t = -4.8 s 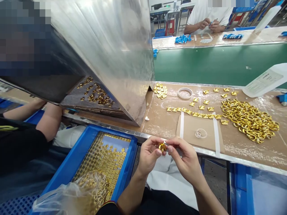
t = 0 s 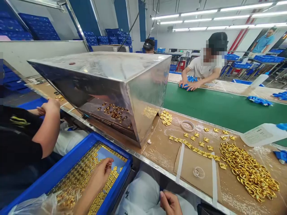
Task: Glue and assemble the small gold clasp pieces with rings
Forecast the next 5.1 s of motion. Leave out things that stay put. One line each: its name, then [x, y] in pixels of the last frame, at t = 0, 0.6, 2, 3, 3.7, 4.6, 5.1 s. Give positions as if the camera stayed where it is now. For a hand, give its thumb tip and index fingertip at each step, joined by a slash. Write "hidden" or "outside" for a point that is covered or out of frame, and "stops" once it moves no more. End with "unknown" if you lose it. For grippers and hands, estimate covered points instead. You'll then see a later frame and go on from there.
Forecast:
square gold clasp piece: hidden [170, 209] [192, 185] [189, 177] stops
thin glue applicator stick: hidden hidden hidden [204, 173] [206, 174] [196, 179] [195, 179]
left hand: [108, 167]/[113, 165] [170, 213]/[172, 213] [196, 190]/[194, 186] [192, 183]/[192, 179] stops

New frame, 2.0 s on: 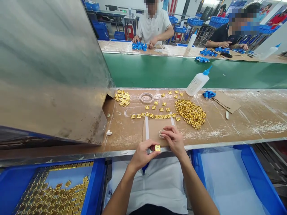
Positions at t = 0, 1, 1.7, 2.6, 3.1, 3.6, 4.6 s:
square gold clasp piece: [158, 148] [155, 143] stops
thin glue applicator stick: hidden [164, 133] [166, 132] [159, 143] stops
left hand: [161, 150]/[160, 147] [158, 146]/[157, 143] stops
right hand: [163, 133]/[159, 133] [167, 132]/[164, 134] [170, 128]/[167, 130] [162, 139]/[159, 140] stops

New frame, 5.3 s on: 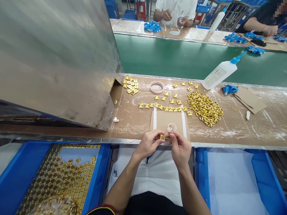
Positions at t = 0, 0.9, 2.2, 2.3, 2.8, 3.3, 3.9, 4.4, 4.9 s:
thin glue applicator stick: [167, 137] [168, 136] [168, 137] [174, 134] [172, 126] [175, 127] [178, 130] [169, 136] [168, 137]
right hand: [171, 133]/[167, 134] [172, 133]/[167, 133] [174, 135]/[168, 135] [179, 132]/[174, 132] [176, 125]/[170, 126] [179, 125]/[175, 127] [185, 126]/[180, 126] [175, 134]/[170, 133] [172, 134]/[167, 134]

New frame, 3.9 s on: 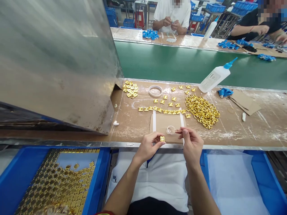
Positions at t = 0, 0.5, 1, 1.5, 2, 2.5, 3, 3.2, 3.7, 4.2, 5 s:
thin glue applicator stick: [177, 132] [168, 139] [167, 139] stops
right hand: [183, 128]/[179, 128] [174, 136]/[169, 136] [171, 137]/[167, 136] [170, 137]/[166, 137] [171, 137]/[166, 137] [171, 137]/[166, 137] [171, 137]/[166, 138] [171, 137]/[166, 137] [171, 138]/[165, 138] [170, 138]/[164, 138] [170, 140]/[165, 140]

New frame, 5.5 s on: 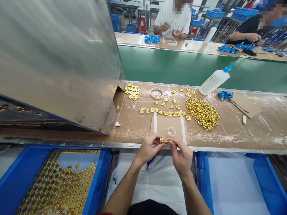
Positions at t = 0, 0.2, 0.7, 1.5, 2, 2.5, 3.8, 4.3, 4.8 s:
thin glue applicator stick: [166, 141] [167, 141] [167, 140] [172, 130] [176, 131] [170, 140] [167, 140] stops
right hand: [171, 140]/[166, 141] [171, 140]/[166, 140] [171, 140]/[165, 141] [175, 129]/[170, 131] [181, 128]/[177, 131] [177, 138]/[172, 138] [172, 138]/[168, 139] stops

